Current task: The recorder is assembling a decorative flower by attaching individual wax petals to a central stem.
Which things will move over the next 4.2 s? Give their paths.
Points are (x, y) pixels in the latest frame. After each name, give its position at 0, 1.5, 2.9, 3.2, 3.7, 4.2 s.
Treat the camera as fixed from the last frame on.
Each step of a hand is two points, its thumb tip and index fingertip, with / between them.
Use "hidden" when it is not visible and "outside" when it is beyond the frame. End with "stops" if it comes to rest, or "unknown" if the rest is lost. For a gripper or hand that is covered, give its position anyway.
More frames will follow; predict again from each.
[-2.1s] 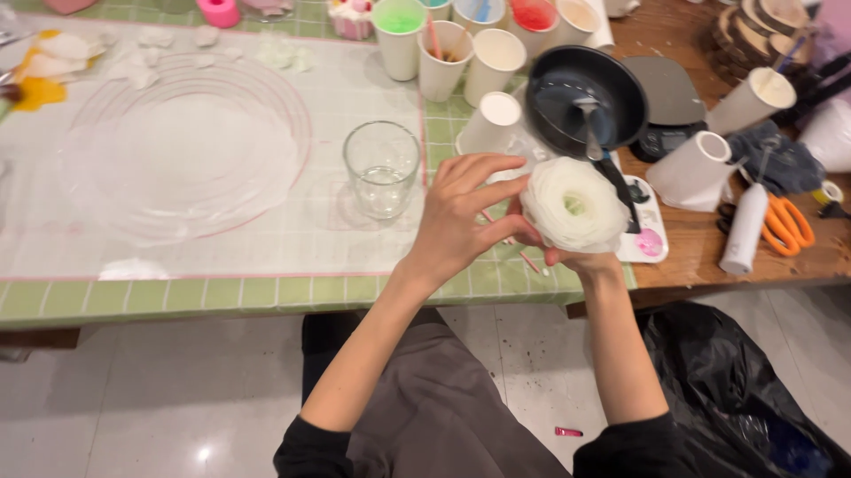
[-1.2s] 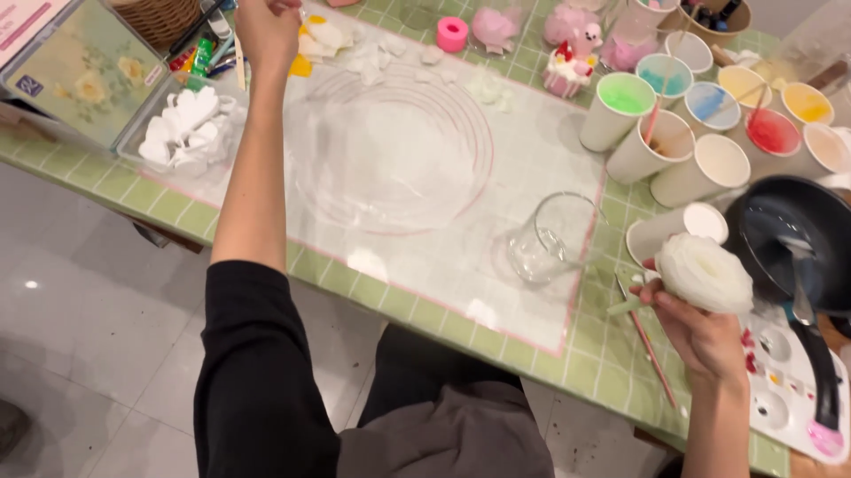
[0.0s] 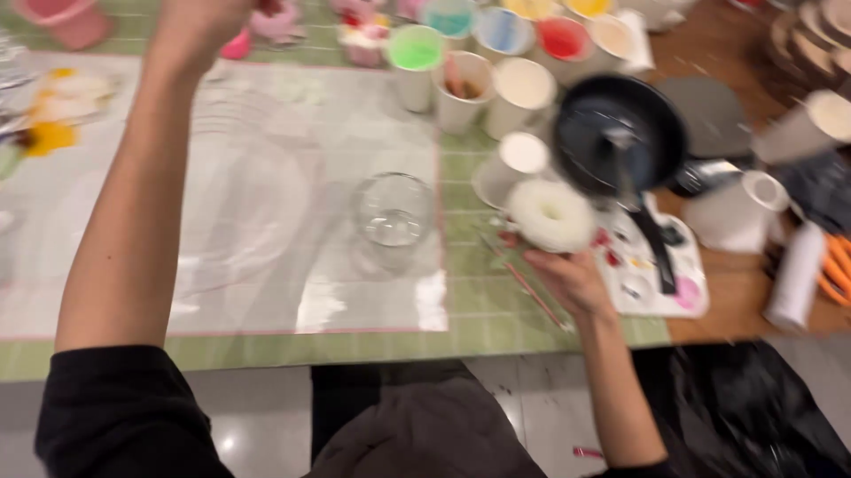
white wax flower with green stem: (551, 215) (625, 243) (639, 202) (637, 202) (658, 215) (653, 227)
thin white wax petal: hidden (578, 127) (622, 191) (622, 195) (643, 214) (634, 224)
left hand: outside/(278, 2) (575, 118)/(576, 105) (611, 166)/(589, 167) (618, 173)/(600, 180) (619, 231)/(636, 196) (625, 249)/(631, 202)
right hand: (529, 258)/(526, 214) (602, 283)/(593, 219) (605, 231)/(618, 179) (602, 232)/(617, 181) (631, 253)/(628, 187) (623, 266)/(620, 188)

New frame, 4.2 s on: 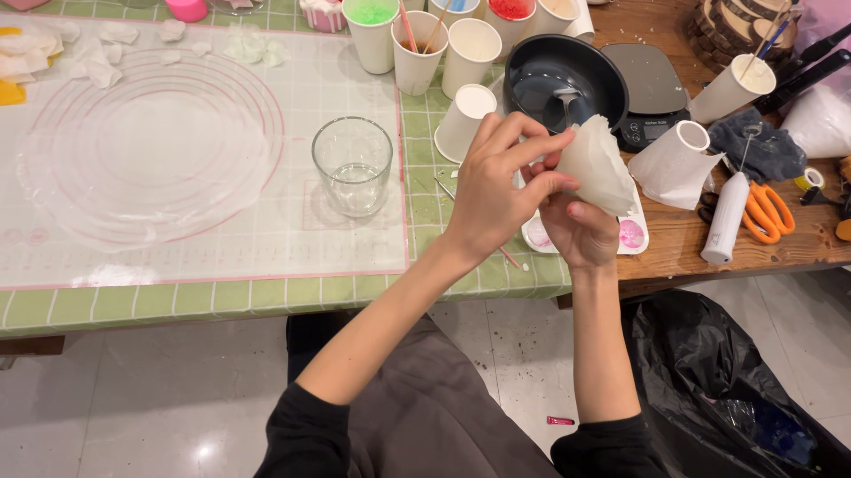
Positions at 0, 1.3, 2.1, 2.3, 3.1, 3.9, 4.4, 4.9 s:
white wax flower with green stem: (596, 166) (521, 177) (514, 183) (515, 186) (522, 178) (576, 157) (587, 168) (586, 170)
left hand: (571, 184)/(574, 139) (505, 164)/(502, 141) (500, 171)/(500, 150) (501, 173)/(500, 149) (510, 163)/(507, 144) (522, 149)/(523, 111) (565, 190)/(561, 131) (562, 193)/(555, 143)
right hand: (573, 207)/(569, 139) (509, 196)/(514, 162) (505, 206)/(505, 171) (501, 206)/(505, 170) (504, 196)/(504, 168) (541, 190)/(546, 142) (557, 212)/(550, 149) (550, 214)/(548, 154)

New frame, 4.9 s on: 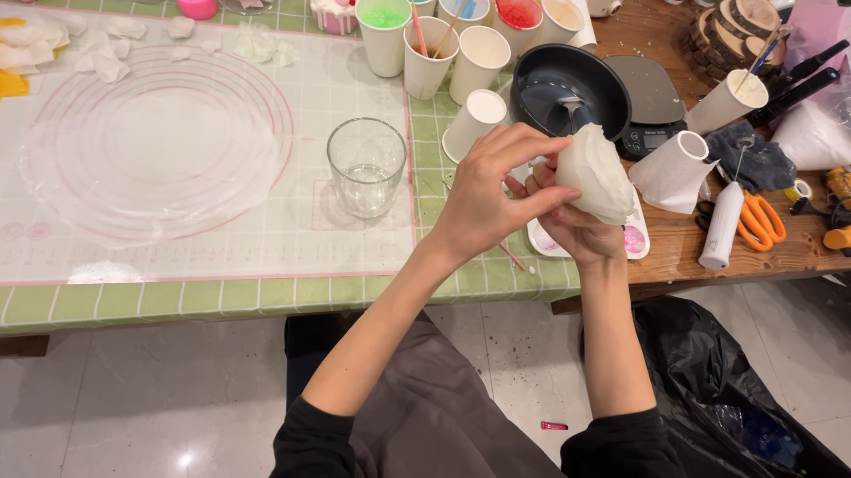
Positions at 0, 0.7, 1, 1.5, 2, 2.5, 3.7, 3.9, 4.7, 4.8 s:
white wax flower with green stem: (594, 174) (576, 202) (548, 212) (505, 222) (516, 185) (529, 151) (538, 158) (537, 172) (542, 173) (546, 172)
thin white wax petal: hidden hidden hidden hidden hidden hidden outside (200, 4) (525, 101) (524, 100)
left hand: (573, 196)/(566, 147) (529, 214)/(544, 162) (497, 206)/(513, 168) (498, 234)/(505, 180) (518, 186)/(514, 167) outside outside outside (519, 90)/(522, 80) (520, 90)/(522, 81)
right hand: (557, 217)/(556, 158) (531, 211)/(540, 169) (510, 209)/(536, 174) (491, 216)/(529, 178) (501, 213)/(508, 180) (496, 183)/(501, 148) (511, 194)/(509, 149) (505, 207)/(508, 167) (522, 208)/(521, 161) (524, 208)/(523, 162)

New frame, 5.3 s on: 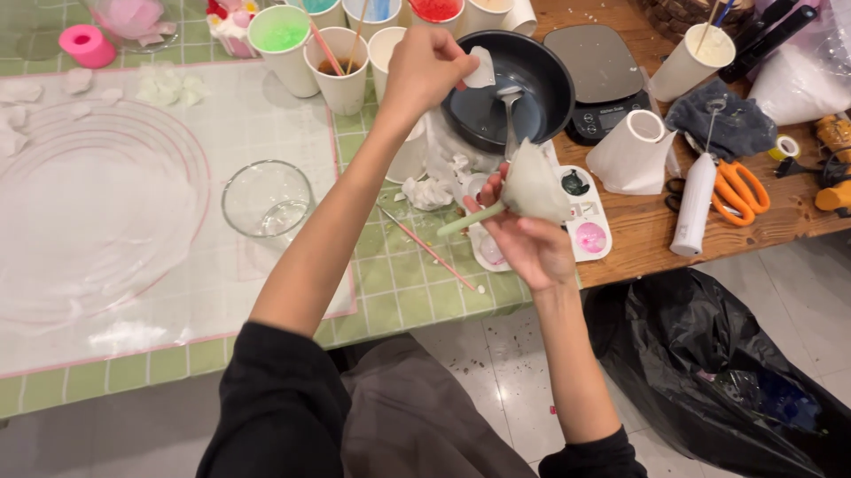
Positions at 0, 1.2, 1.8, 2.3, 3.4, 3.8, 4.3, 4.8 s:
white wax flower with green stem: (533, 187) (507, 181) (511, 179) (510, 181) (479, 212) (487, 235) (470, 231) (464, 230)
thin white wax petal: (479, 68) (473, 181) (478, 178) (483, 179) hidden hidden hidden hidden
left hand: (474, 64)/(460, 72) (464, 153)/(458, 157) (458, 174)/(466, 169) (471, 196)/(468, 167) (428, 206)/(449, 195) (443, 255)/(451, 209) (429, 240)/(438, 207) (426, 233)/(434, 201)
right hand: (519, 225)/(503, 167) (477, 221)/(485, 165) (477, 222)/(487, 156) (482, 228)/(481, 155) (552, 167)/(461, 173) (576, 191)/(480, 197) (529, 180)/(460, 182) (520, 180)/(447, 181)

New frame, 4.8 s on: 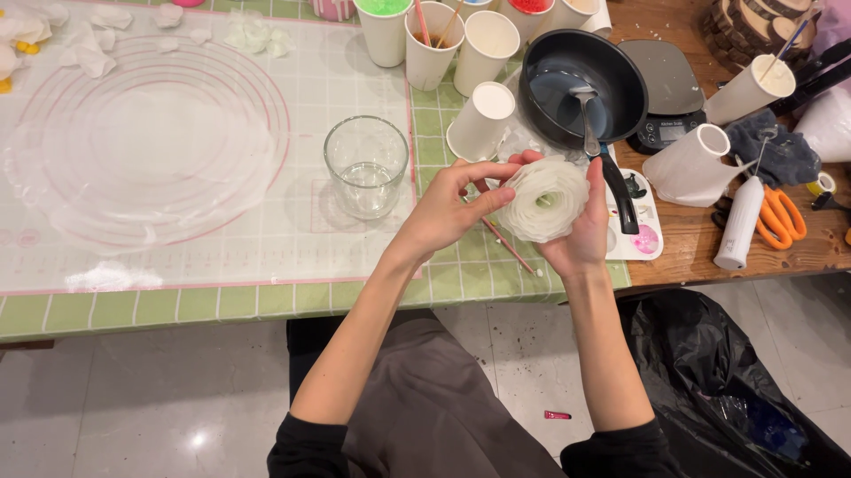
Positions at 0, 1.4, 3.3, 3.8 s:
white wax flower with green stem: (544, 200) (589, 183) (569, 102) (554, 119)
left hand: (514, 196)/(521, 169) (538, 173)/(560, 163) (505, 83)/(525, 68) outside
right hand: (605, 160)/(529, 155) (623, 156)/(577, 128) (637, 99)/(561, 77) (610, 93)/(535, 95)

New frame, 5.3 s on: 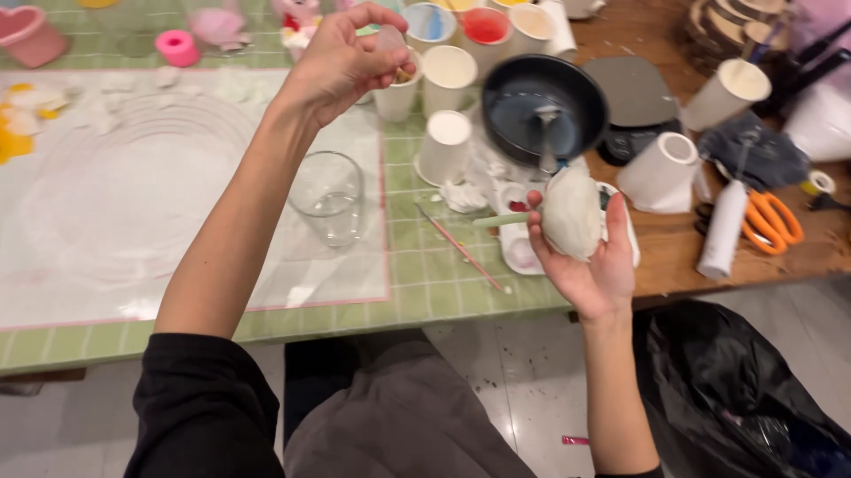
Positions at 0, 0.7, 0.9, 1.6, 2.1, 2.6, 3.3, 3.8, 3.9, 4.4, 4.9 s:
white wax flower with green stem: (570, 211) (614, 227) (616, 228) (617, 228) (577, 199) (560, 195) (565, 198) (558, 207) (555, 209) (554, 206) (562, 206)
thin white wax petal: (387, 44) (517, 107) (510, 109) (508, 115) (544, 131) (541, 184) (546, 185) (539, 194) (536, 196) hidden hidden
left hand: (404, 52)/(402, 28) (512, 97)/(514, 91) (507, 100)/(510, 90) (502, 95)/(505, 91) (539, 118)/(526, 116) (536, 154)/(529, 155) (534, 179)/(543, 162) (525, 197)/(531, 173) (523, 201)/(530, 174) (497, 184)/(515, 165) (499, 195)/(516, 181)
right hand: (622, 194)/(557, 182) (654, 212)/(600, 201) (657, 213)/(604, 199) (647, 211)/(598, 190) (614, 181)/(559, 156) (603, 179)/(561, 159) (612, 178)/(558, 159) (605, 184)/(554, 168) (603, 186)/(552, 169) (595, 182)/(535, 171) (593, 181)/(536, 170)

